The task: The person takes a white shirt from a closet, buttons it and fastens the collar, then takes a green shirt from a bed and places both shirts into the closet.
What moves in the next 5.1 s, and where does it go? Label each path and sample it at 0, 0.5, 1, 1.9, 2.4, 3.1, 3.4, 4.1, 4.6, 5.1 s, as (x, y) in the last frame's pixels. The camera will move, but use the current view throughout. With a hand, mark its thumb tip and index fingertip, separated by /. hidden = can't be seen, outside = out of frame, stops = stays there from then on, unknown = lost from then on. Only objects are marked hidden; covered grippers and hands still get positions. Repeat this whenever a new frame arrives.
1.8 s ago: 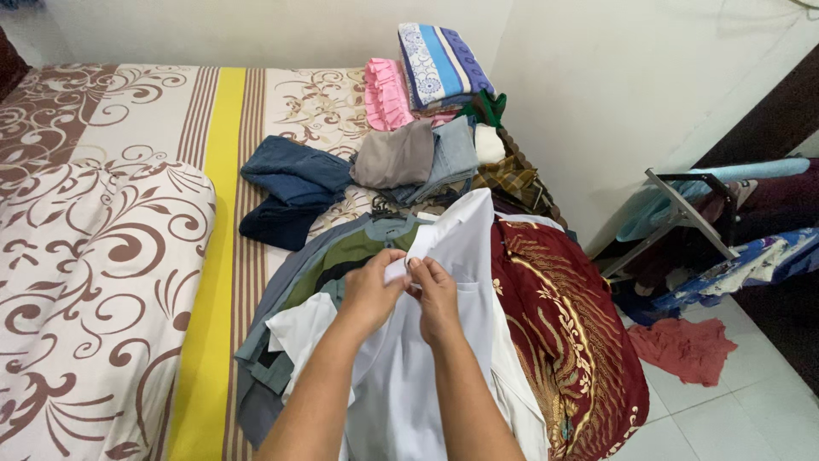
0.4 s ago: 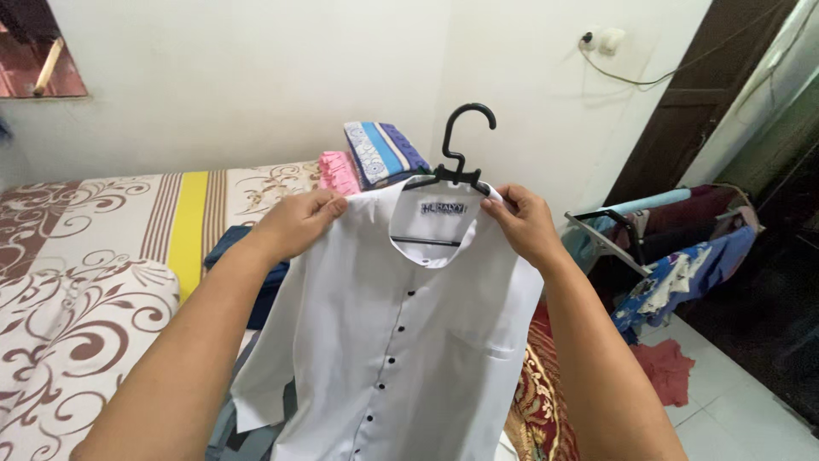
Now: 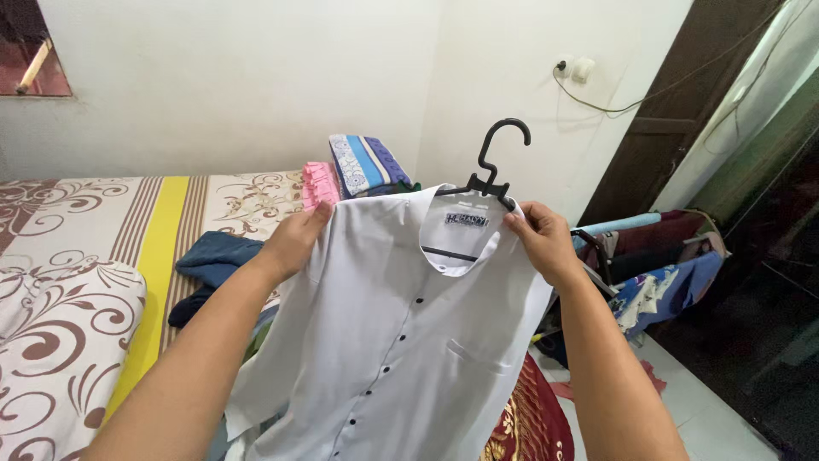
white button-up shirt on a black hanger: (394, 339) (411, 427) outside outside outside outside outside outside outside outside
left hand: (328, 209)/(323, 237) (343, 265)/(325, 248) (426, 425)/(402, 384) (578, 362)/(532, 353) (620, 438)/(578, 425) (567, 400)/(521, 394) (594, 419)/(542, 406) outside outside outside
right hand: (507, 216)/(506, 217) (576, 272)/(575, 270) (685, 445)/(683, 434) outside outside outside outside outside outside outside

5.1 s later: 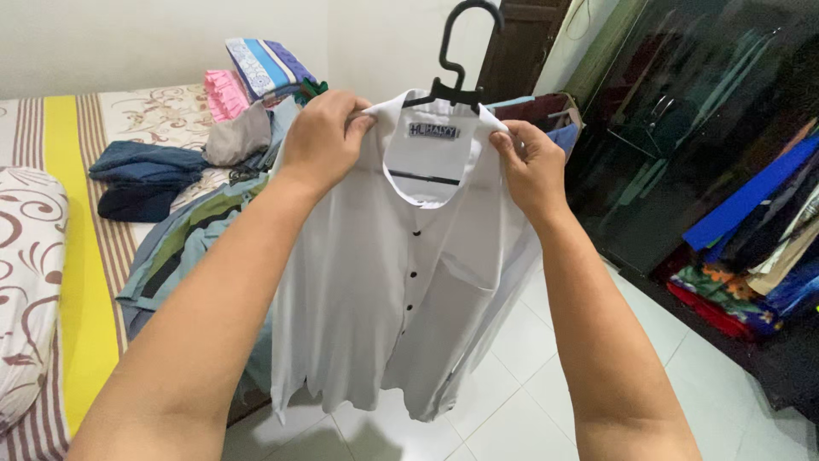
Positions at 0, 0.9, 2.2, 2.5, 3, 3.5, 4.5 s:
white button-up shirt on a black hanger: (403, 262) (401, 251) (443, 256) (454, 277) (458, 268) (457, 267) (497, 262)
left hand: (368, 118)/(364, 111) (360, 134)/(325, 77) (400, 147)/(393, 142) (430, 167)/(420, 168) (449, 151)/(440, 162) (500, 138)/(509, 147) (578, 186)/(570, 178)
right hand: (494, 134)/(498, 129) (508, 126)/(507, 123) (553, 155)/(553, 151) (560, 169)/(559, 167) (573, 175)/(576, 162) (539, 173)/(534, 164) (586, 198)/(567, 201)

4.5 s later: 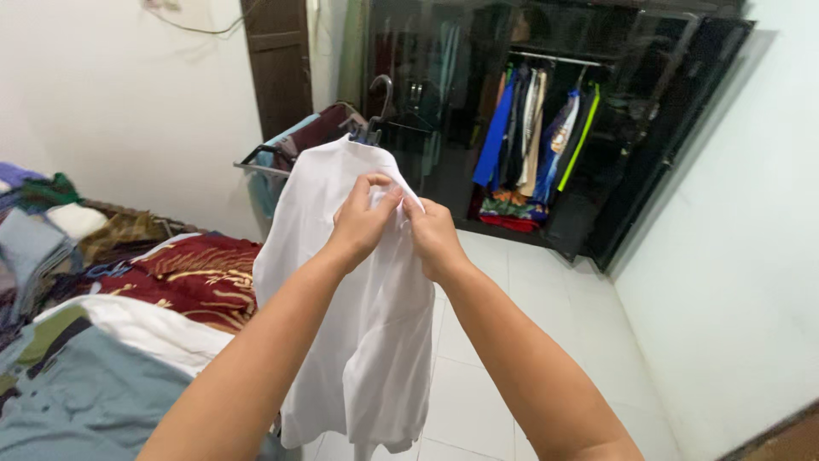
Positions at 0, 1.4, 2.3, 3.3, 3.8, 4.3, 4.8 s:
white button-up shirt on a black hanger: (365, 295) (532, 193) (530, 173) (562, 136) (575, 118) (562, 103) (547, 115)
left hand: (398, 193)/(386, 186) (546, 131)/(532, 121) (488, 149)/(491, 150) (541, 119)/(540, 121) (546, 101)/(545, 101) (538, 79)/(539, 79) (563, 83)/(566, 83)
right hand: (408, 198)/(394, 206) (576, 137)/(564, 142) (568, 160)/(567, 160) (603, 124)/(594, 124) (609, 105)/(603, 105) (589, 87)/(585, 88) (570, 88)/(567, 87)

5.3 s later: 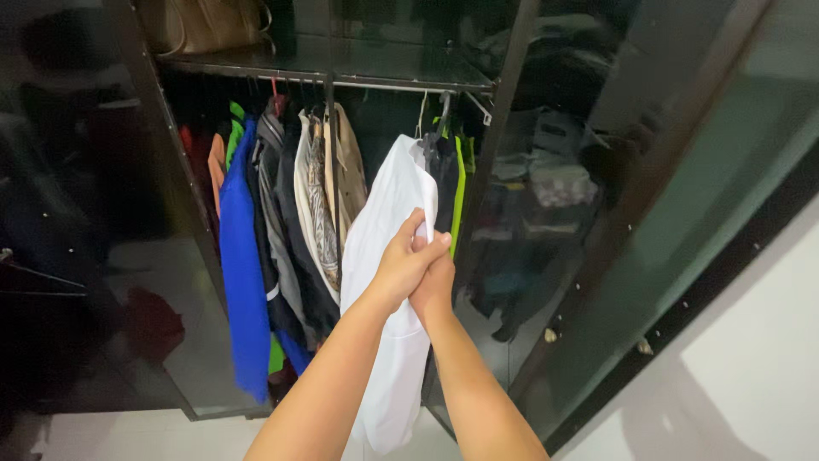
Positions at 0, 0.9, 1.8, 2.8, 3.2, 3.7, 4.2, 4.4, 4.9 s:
white button-up shirt on a black hanger: (390, 314) (343, 122) (395, 109) (386, 139) (379, 158) (376, 149) (372, 137) (346, 157) (346, 157)
left hand: (445, 239)/(422, 213) (391, 196)/(377, 183) (390, 168)/(372, 156) (328, 181)/(323, 178) (352, 194)/(341, 187) (341, 191)/(333, 169) (344, 197)/(336, 171) (342, 185)/(337, 160) (312, 150)/(295, 115)
right hand: (417, 240)/(418, 224) (374, 195)/(371, 180) (365, 161)/(371, 158) (361, 176)/(363, 168) (358, 196)/(357, 189) (345, 189)/(343, 183) (363, 206)/(376, 168) (371, 196)/(387, 161) (332, 154)/(344, 117)

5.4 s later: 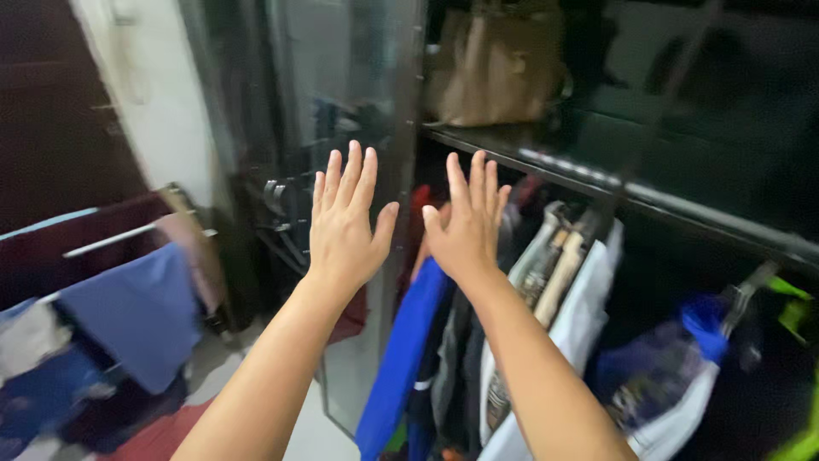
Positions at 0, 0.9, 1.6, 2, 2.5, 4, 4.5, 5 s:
right hand: (429, 212)/(455, 154) outside outside outside outside unknown

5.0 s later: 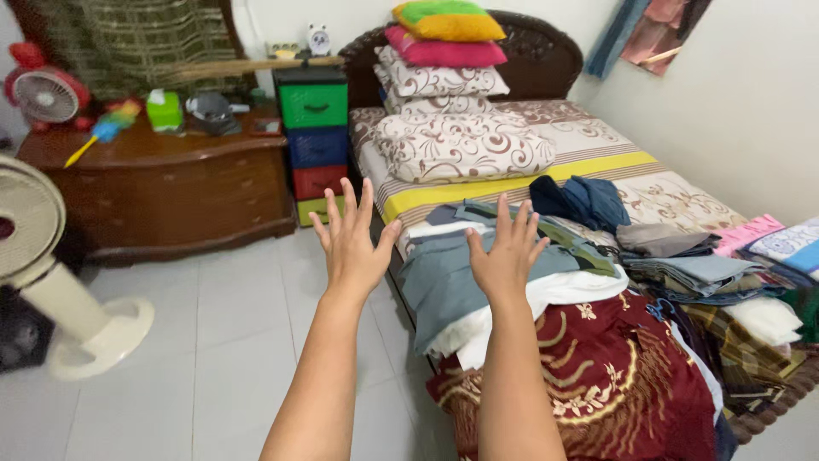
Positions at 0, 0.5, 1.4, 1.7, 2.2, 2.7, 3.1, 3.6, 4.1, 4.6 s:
left hand: (399, 224)/(368, 179) (370, 184)/(347, 145) (401, 117)/(384, 85) (417, 101)/(401, 74) (429, 93)/(414, 67) (427, 76)/(419, 50) (433, 73)/(429, 49) (455, 85)/(454, 61) (493, 117)/(495, 92) (510, 132)/(512, 109)
right hand: (468, 231)/(505, 194) (432, 196)/(464, 166) (448, 136)/(472, 112) (456, 126)/(477, 104) (466, 115)/(486, 93) (464, 98)/(486, 80) (470, 102)/(494, 86) (490, 114)/(516, 98) (530, 146)/(560, 132) (549, 166)/(581, 156)

